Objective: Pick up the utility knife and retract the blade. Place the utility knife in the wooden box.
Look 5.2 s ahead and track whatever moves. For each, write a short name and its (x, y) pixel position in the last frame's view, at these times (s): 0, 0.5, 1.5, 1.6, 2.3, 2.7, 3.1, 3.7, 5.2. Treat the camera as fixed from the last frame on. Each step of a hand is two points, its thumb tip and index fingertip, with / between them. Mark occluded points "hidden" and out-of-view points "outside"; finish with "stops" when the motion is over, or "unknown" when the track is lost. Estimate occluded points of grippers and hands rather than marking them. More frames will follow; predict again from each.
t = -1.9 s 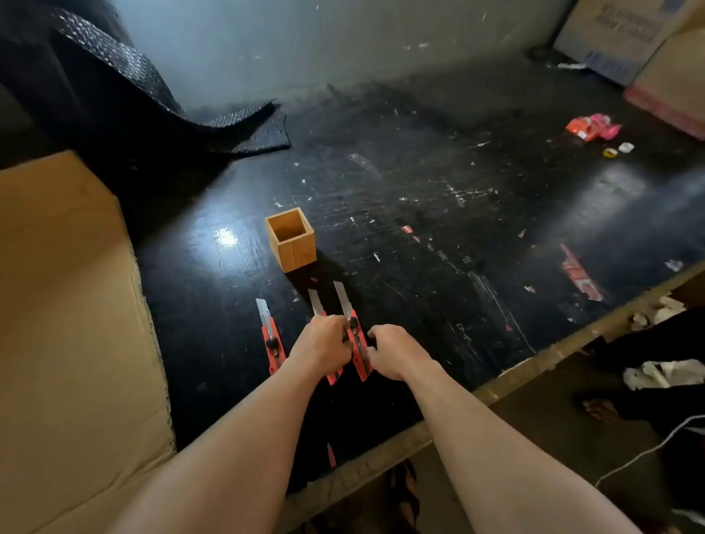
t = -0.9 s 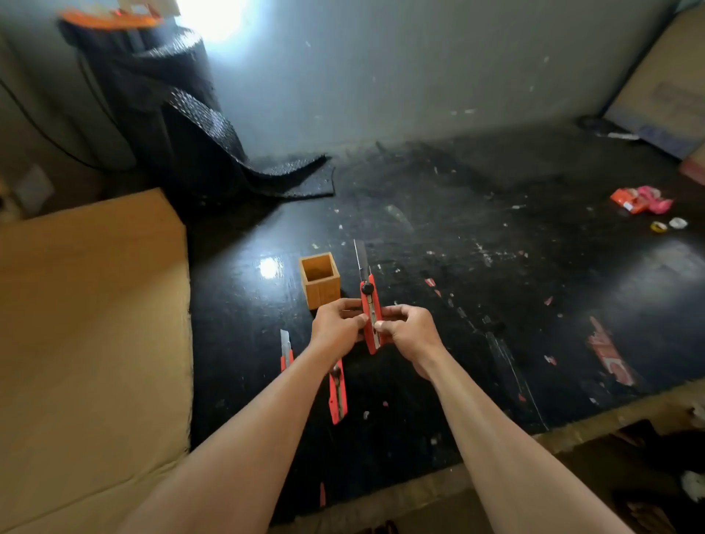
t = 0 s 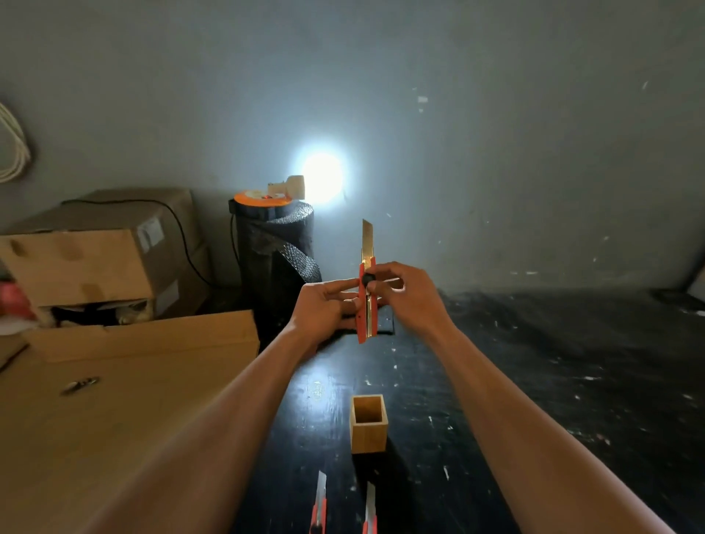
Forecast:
red utility knife: (368, 290) (361, 264) (369, 259) (369, 258) (369, 258) (368, 263) (367, 276) (372, 345) (373, 403)
left hand: (357, 308)/(365, 286) (354, 276)/(357, 257) (362, 272)/(363, 246) (363, 271)/(363, 245) (363, 271)/(362, 247) (363, 278)/(362, 253) (361, 290)/(361, 266) (364, 378)/(354, 354) (364, 468)/(356, 443)
right hand: (371, 284)/(365, 274) (363, 290)/(362, 278) (367, 283)/(373, 275) (367, 284)/(371, 267) (368, 286)/(368, 272) (366, 290)/(370, 280) (365, 295)/(375, 286) (373, 340)/(376, 335) (391, 439)/(392, 426)

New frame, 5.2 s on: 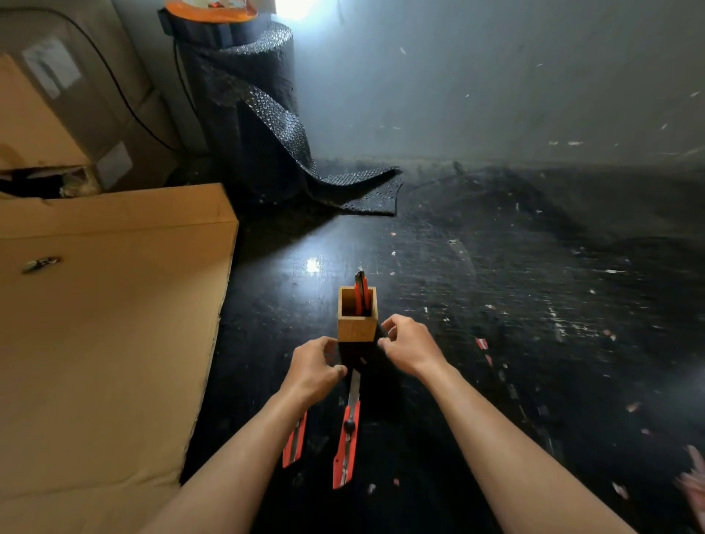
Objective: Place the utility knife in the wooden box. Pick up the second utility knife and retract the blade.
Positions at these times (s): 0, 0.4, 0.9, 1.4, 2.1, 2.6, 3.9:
red utility knife: (348, 434) (348, 434) (363, 456) (384, 360) (391, 225) (389, 206) (388, 202)
left hand: (346, 367)/(340, 340) (340, 436)/(340, 408) (350, 445)/(359, 423) (361, 337)/(370, 311) (365, 227)/(373, 191) (368, 212)/(371, 174) (367, 213)/(368, 175)
right hand: (379, 339)/(382, 324) (362, 425)/(362, 404) (368, 442)/(362, 423) (384, 331)/(383, 309) (390, 198)/(386, 190) (382, 240)/(374, 214) (382, 249)/(381, 226)

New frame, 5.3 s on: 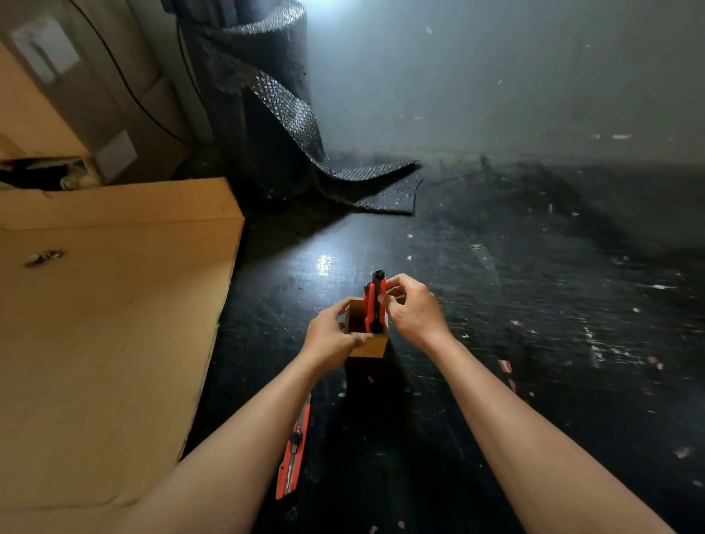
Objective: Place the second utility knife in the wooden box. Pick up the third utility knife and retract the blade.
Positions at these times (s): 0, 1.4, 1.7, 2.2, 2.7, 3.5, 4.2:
red utility knife: (294, 449) (294, 449) (292, 444) (291, 438) (336, 352) (399, 193) (396, 206)
left hand: (370, 338)/(358, 301) (295, 415)/(290, 380) (289, 457)/(285, 425) (284, 458)/(290, 428) (327, 381)/(331, 346) (371, 248)/(380, 186) (371, 257)/(385, 196)
right hand: (381, 292)/(381, 292) (321, 403)/(328, 384) (302, 451)/(301, 446) (300, 451)/(297, 431) (348, 368)/(347, 345) (400, 180)/(394, 162) (389, 261)/(388, 241)

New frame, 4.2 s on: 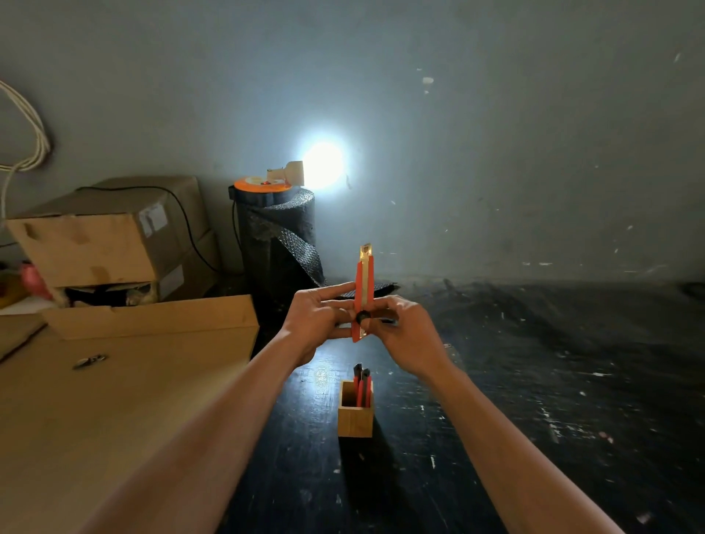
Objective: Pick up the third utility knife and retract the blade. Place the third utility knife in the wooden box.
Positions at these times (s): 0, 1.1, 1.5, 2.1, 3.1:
red utility knife: (363, 292) (367, 282) (366, 283) (359, 314) (348, 374)
left hand: (353, 319)/(359, 289) (357, 310)/(359, 279) (357, 309)/(359, 277) (349, 343)/(356, 309) (345, 404)/(342, 382)
right hand: (362, 321)/(361, 310) (369, 315)/(365, 297) (369, 315)/(366, 291) (358, 317)/(366, 301) (354, 368)/(353, 368)

